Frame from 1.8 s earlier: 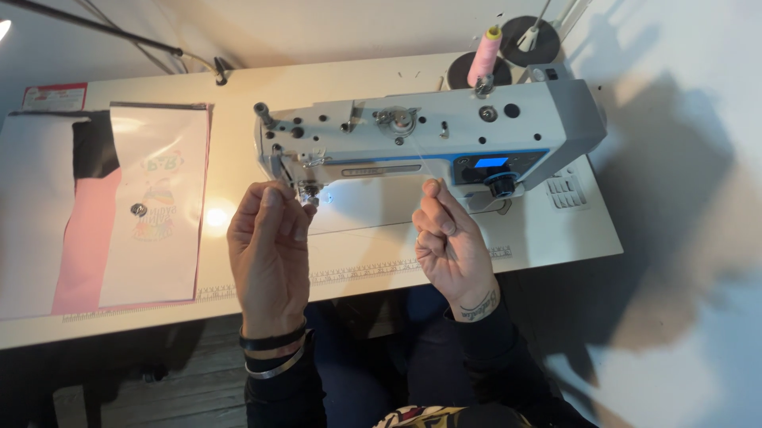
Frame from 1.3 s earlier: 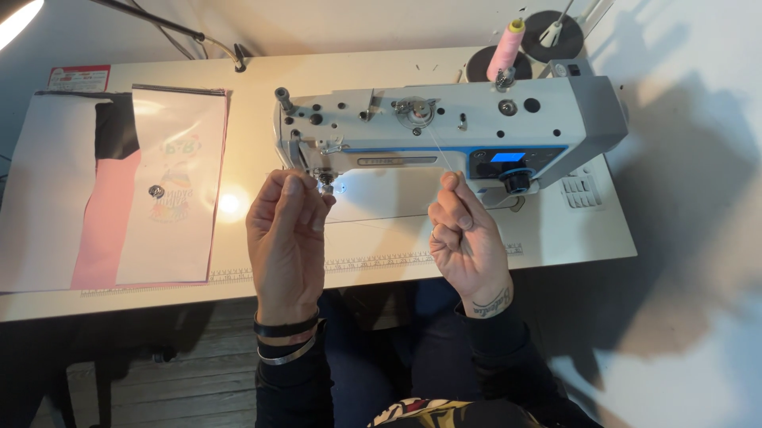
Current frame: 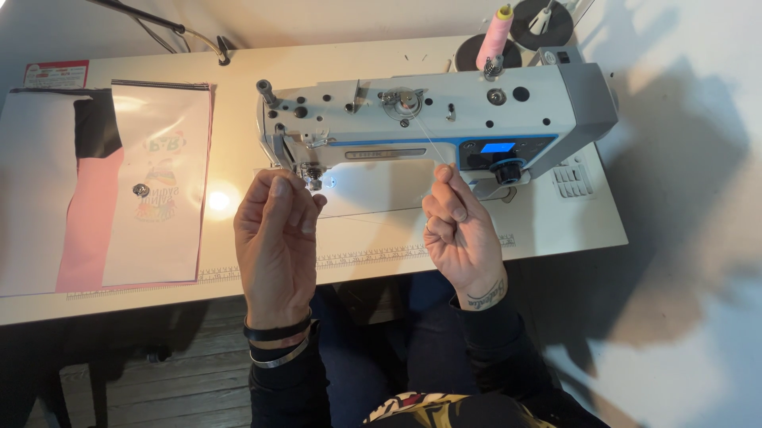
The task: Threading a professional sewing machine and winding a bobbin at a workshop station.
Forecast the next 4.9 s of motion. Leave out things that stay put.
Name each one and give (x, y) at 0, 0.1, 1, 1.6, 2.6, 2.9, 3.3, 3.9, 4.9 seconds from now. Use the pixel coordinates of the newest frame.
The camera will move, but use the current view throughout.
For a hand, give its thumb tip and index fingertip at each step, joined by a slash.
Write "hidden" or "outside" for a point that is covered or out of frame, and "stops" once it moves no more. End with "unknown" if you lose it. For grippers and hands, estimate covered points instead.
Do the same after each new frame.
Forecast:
thin pink sewing thread: (430, 141) (429, 141) (425, 109) (435, 108) (427, 128) (447, 120) stops
left hand: (277, 181)/(295, 184) (276, 181)/(293, 184) (270, 191)/(287, 193) (264, 196)/(283, 195) (260, 209)/(279, 209) stops
right hand: (454, 173)/(448, 178) (453, 172)/(445, 178) (457, 135)/(433, 118) (478, 133)/(446, 104) (453, 153)/(436, 143) (502, 155)/(469, 119) (511, 157)/(474, 121) (514, 158)/(477, 124) (516, 159)/(480, 126)

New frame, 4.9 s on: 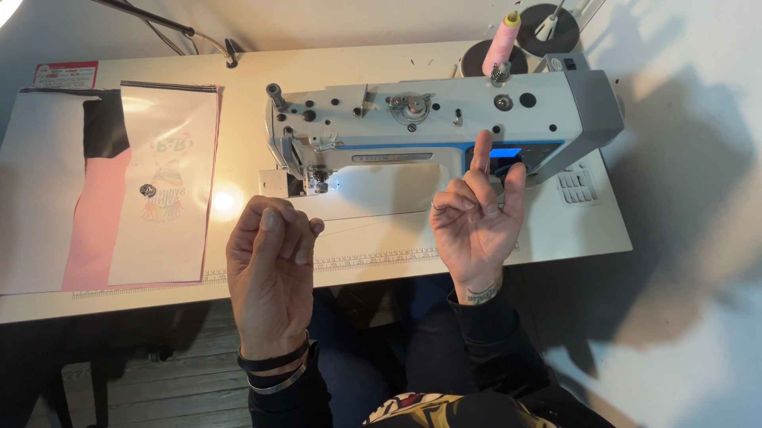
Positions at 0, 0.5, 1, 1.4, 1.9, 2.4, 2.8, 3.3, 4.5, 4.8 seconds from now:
thin pink sewing thread: (455, 127) (455, 127) (455, 128) (455, 128) (454, 127) (450, 126) (438, 125) (426, 145) (434, 151) (432, 151)
left hand: (267, 211)/(288, 216) (268, 213)/(287, 217) (268, 213)/(288, 217) (267, 214)/(289, 216) (269, 213)/(288, 217) (273, 212)/(294, 217) (271, 203)/(290, 206) (264, 206)/(285, 210) (255, 219)/(276, 217) (252, 220)/(273, 222)
right hand: (521, 166)/(486, 133) (521, 167)/(485, 133) (522, 167)/(485, 135) (522, 169)/(486, 136) (520, 167)/(485, 134) (515, 163)/(478, 132) (488, 162)/(460, 141) (444, 187)/(444, 194) (459, 195)/(457, 199) (454, 196)/(454, 200)

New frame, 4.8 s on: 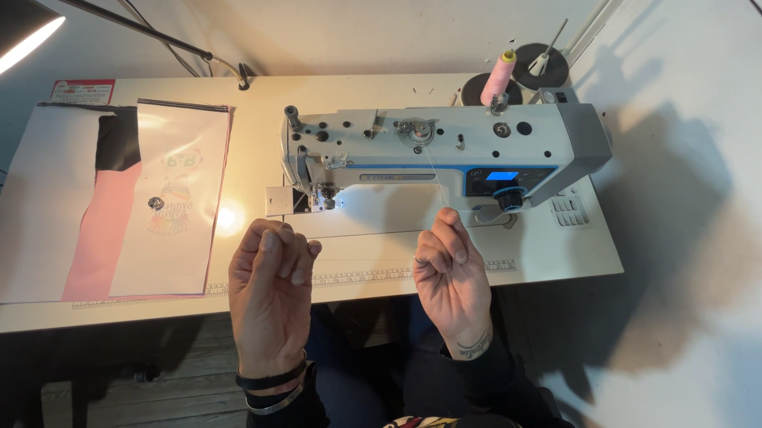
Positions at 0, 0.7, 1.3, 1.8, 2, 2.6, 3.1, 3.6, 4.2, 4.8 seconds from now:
right hand: (456, 218)/(456, 222) (457, 221)/(458, 225) (469, 219)/(467, 226) (470, 219)/(469, 227) (470, 219)/(469, 227) (471, 221)/(469, 228) (471, 221)/(470, 228) (472, 220)/(470, 228) (469, 218)/(467, 226) (467, 216)/(465, 223)

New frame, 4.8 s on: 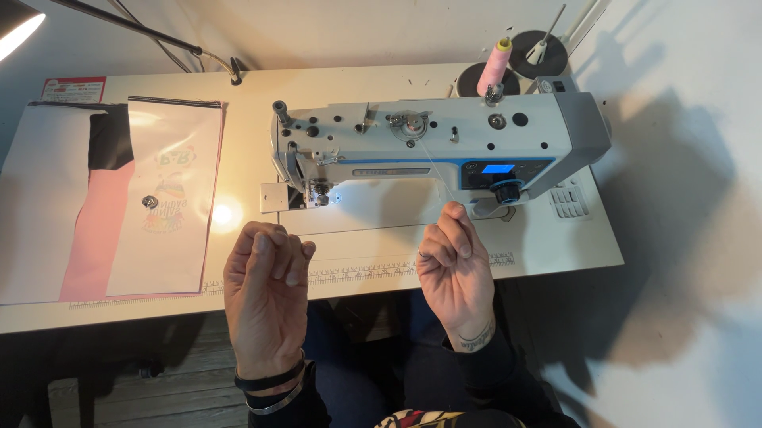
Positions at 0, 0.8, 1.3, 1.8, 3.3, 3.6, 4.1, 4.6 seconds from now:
right hand: (463, 210)/(461, 217) (464, 211)/(463, 218) (465, 211)/(463, 218) (466, 211)/(464, 218) (474, 216)/(474, 225) stops

